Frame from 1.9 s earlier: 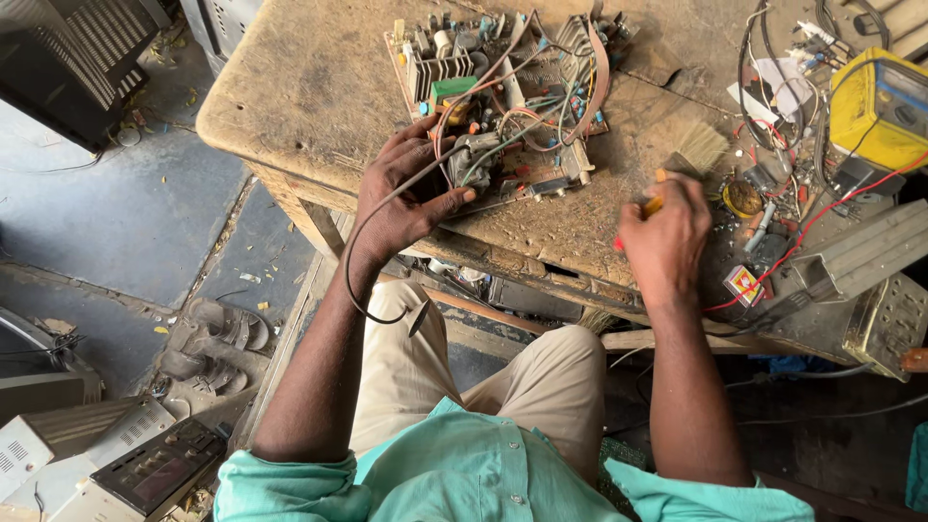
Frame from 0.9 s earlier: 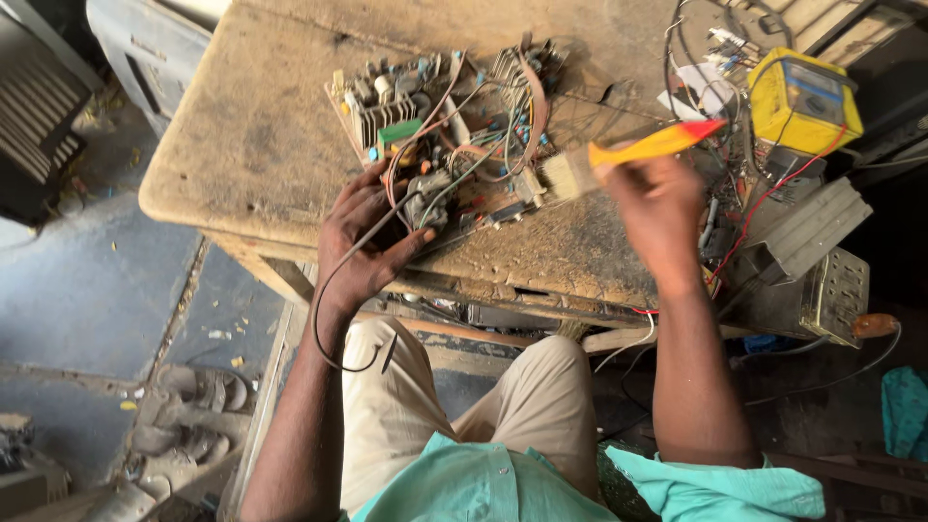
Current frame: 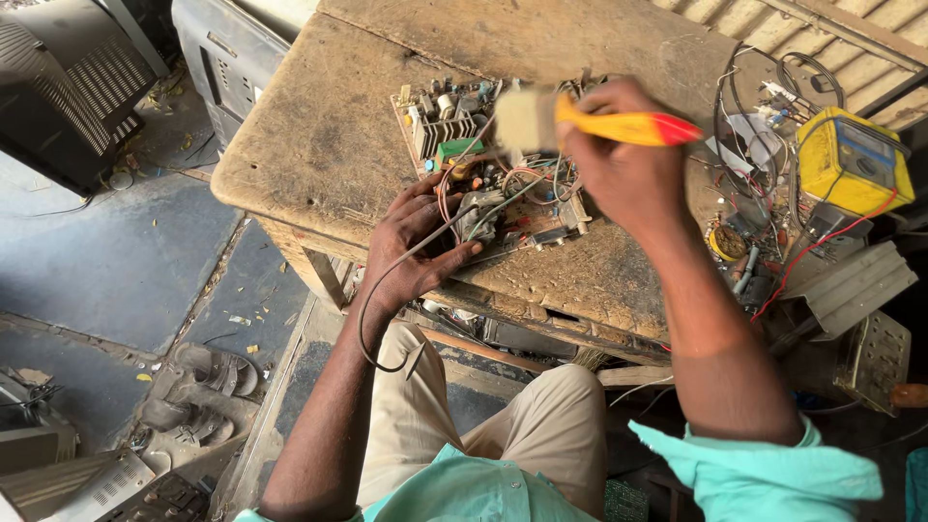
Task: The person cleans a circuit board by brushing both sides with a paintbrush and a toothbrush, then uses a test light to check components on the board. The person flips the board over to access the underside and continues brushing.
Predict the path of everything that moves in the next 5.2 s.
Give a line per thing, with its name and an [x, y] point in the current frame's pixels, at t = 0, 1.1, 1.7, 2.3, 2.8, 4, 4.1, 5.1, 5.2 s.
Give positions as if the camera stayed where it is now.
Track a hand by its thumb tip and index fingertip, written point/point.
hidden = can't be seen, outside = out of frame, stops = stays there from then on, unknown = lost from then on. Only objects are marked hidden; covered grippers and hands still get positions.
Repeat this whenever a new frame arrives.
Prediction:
orange-handled paintbrush: [587, 123] [553, 130] [578, 126] [503, 130] [499, 147] [741, 152] [745, 170] [707, 212] [707, 212]
left hand: [475, 250]/[462, 200] [473, 250]/[459, 193] [472, 255]/[458, 185] [470, 251]/[467, 191] [466, 250]/[464, 189] [464, 248]/[459, 188] [467, 246]/[458, 184] [240, 323]/[194, 316] [362, 329]/[332, 315]
right hand: [566, 124]/[580, 116] [556, 146]/[564, 136] [557, 143]/[580, 116] [498, 152]/[514, 111] [501, 161]/[513, 147] [708, 133]/[733, 119] [723, 155]/[743, 137] [609, 240]/[635, 199] [604, 243]/[628, 203]

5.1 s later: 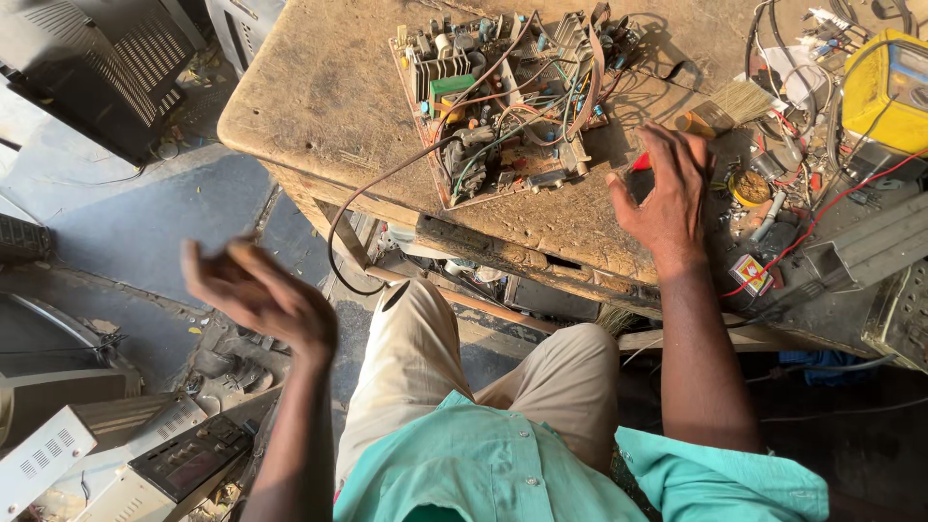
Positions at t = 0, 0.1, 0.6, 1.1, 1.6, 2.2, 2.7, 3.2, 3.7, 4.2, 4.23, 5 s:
large circuit board with wires: [500, 109] [500, 109] [500, 109] [507, 108] [532, 116] [570, 113] [553, 116] [554, 122] [546, 126] [544, 125] [543, 126] [556, 159]
left hand: [239, 249]/[195, 240] [356, 259]/[324, 242] [465, 219]/[446, 168] [446, 213]/[452, 185] [431, 181]/[431, 159] outside/[427, 26] [416, 38]/[422, 73] [416, 51]/[424, 78] [464, 171]/[430, 149] [505, 229]/[485, 208] [505, 228]/[485, 208] [483, 203]/[469, 191]
right hand: [617, 175]/[643, 128] [612, 180]/[636, 132] [600, 169]/[617, 120] [610, 148]/[618, 103] [647, 145]/[652, 126] [707, 26]/[716, 3] [659, 33]/[668, 4] [627, 164]/[662, 123] [664, 215]/[712, 179] [664, 210]/[697, 156] [665, 211]/[697, 157] [675, 228]/[705, 183]

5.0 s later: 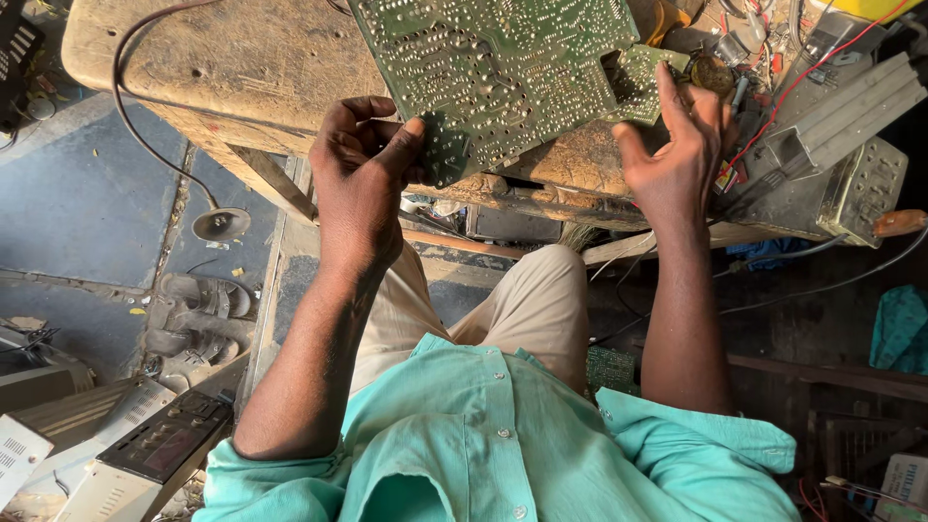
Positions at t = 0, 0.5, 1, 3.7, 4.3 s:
large circuit board with wires: [493, 58] [492, 44] outside [476, 90] [481, 64]
small square green circuit board: [645, 83] [648, 62] [648, 62] hidden hidden
left hand: [413, 125]/[395, 112] [434, 129]/[404, 97] [414, 76]/[387, 78] outside [458, 200]/[391, 151]
right hand: [634, 130]/[664, 72] [625, 38]/outside outside [505, 158]/[419, 177] [494, 195]/[533, 165]

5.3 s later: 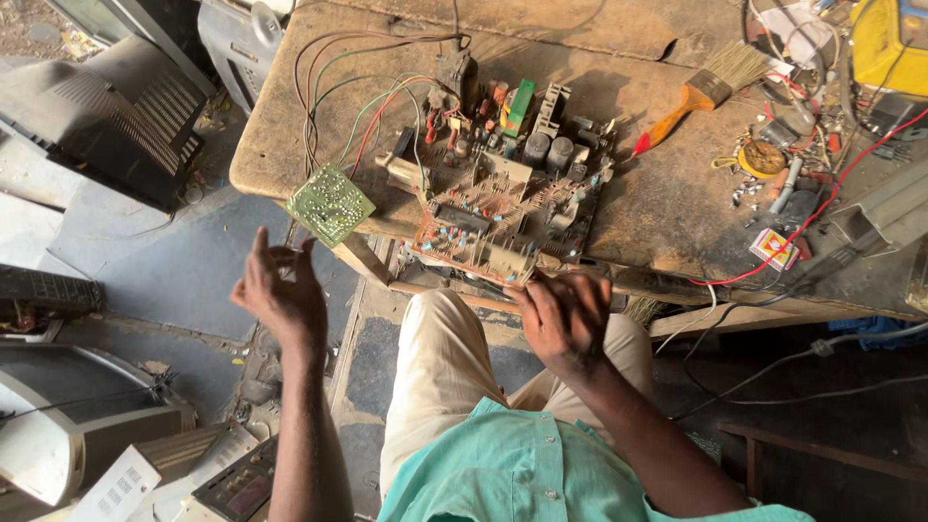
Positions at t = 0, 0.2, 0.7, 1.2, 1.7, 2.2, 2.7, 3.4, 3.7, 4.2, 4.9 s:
large circuit board with wires: [500, 181] [508, 184] [495, 177] [496, 171] [498, 180] [480, 182] [441, 182] [450, 185] [450, 185] [458, 195] [463, 197]
long red screwdriver: hidden hidden hidden hidden hidden hidden [606, 281] [606, 281] [598, 294] [624, 284] [734, 385]
wooden drawer: [616, 283] [616, 283] [616, 283] [569, 268] [558, 281] [580, 274] [572, 276] [557, 296] [566, 301] [575, 274] [575, 274]
small square green circuit board: [331, 204] [345, 239] hidden hidden hidden hidden hidden hidden hidden hidden hidden
left hand: [308, 246]/[269, 228] [337, 259]/[296, 240] [484, 280]/[414, 249] [454, 259]/[432, 246] [440, 262]/[399, 224] [387, 245]/[368, 219] [324, 234]/[312, 231] [504, 344]/[482, 302] [487, 303]/[473, 255] [496, 154]/[508, 134] [477, 156]/[497, 98]
right hand: [515, 285]/[529, 277] [511, 296]/[530, 283] [593, 296]/[628, 269] [600, 293]/[637, 265] [600, 296]/[641, 270] [597, 306]/[640, 269] [592, 345]/[627, 310] [614, 321]/[627, 317] [619, 325]/[618, 303] [638, 315]/[635, 283] [774, 443]/[774, 402]

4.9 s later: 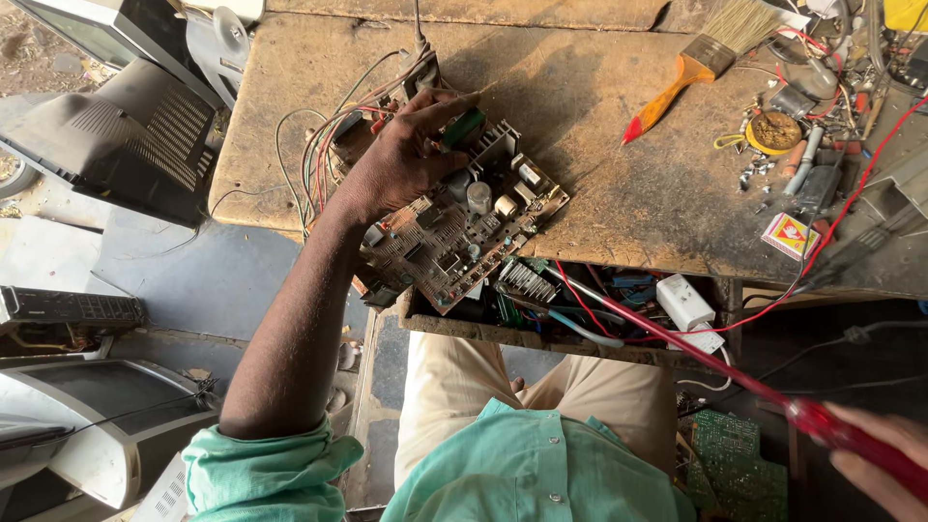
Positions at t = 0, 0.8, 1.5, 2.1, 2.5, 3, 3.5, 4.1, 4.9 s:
large circuit board with wires: [457, 206] [415, 194] [450, 212] [447, 211] [448, 212] [449, 210] [449, 210] [449, 209] [458, 205]
long red screwdriver: [768, 394] [826, 402] [639, 318] [633, 311] [633, 305] [634, 312] [640, 301] [641, 307] [664, 297]
left hand: [466, 162]/[481, 97] [423, 149]/[435, 86] [464, 168]/[478, 113] [464, 167]/[476, 111] [463, 167]/[476, 110] [464, 167]/[473, 104] [464, 166]/[472, 104] [463, 165]/[472, 103] [470, 162]/[480, 101]
right hand: [819, 448]/[820, 402] [900, 487]/[923, 455] [694, 388]/[701, 363] [691, 381]/[699, 356] [708, 378]/[701, 356] [723, 369]/[684, 371] [725, 363]/[685, 375] [717, 357]/[683, 372] [735, 350]/[721, 324]

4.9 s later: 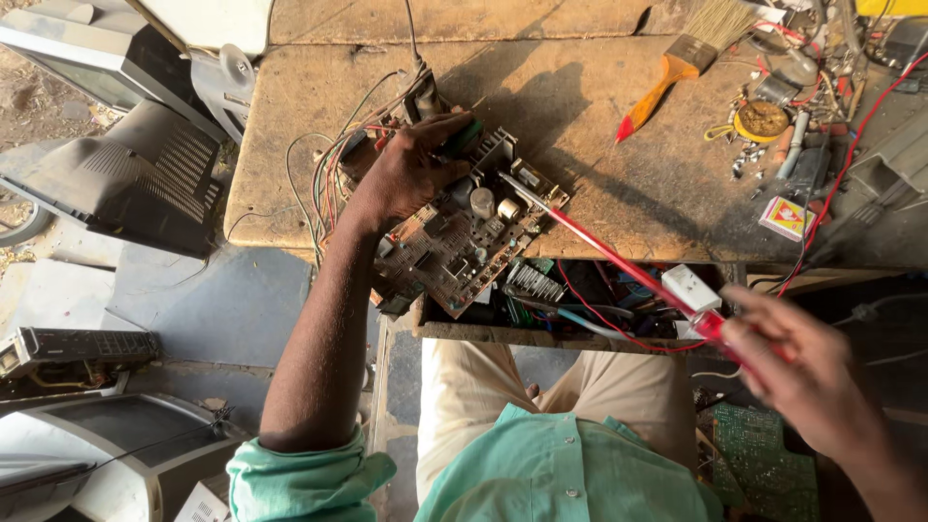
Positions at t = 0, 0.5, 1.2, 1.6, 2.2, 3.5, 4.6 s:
large circuit board with wires: [457, 215] [451, 210] [447, 201] [442, 196] [432, 195] [437, 195] [423, 199]
long red screwdriver: [655, 284] [639, 282] [640, 257] [643, 248] [635, 261] [673, 279] [617, 302]
left hand: [465, 172]/[471, 114] [465, 168]/[469, 114] [468, 165]/[476, 154] [500, 149]/[491, 143] [503, 145]/[496, 137] [510, 149]/[503, 134] [346, 187]/[311, 150]
right hand: [733, 334]/[718, 311] [694, 348]/[697, 313] [699, 316]/[730, 262] [714, 294]/[721, 264] [697, 320]/[710, 272] [737, 352]/[760, 315] [650, 339]/[666, 313]

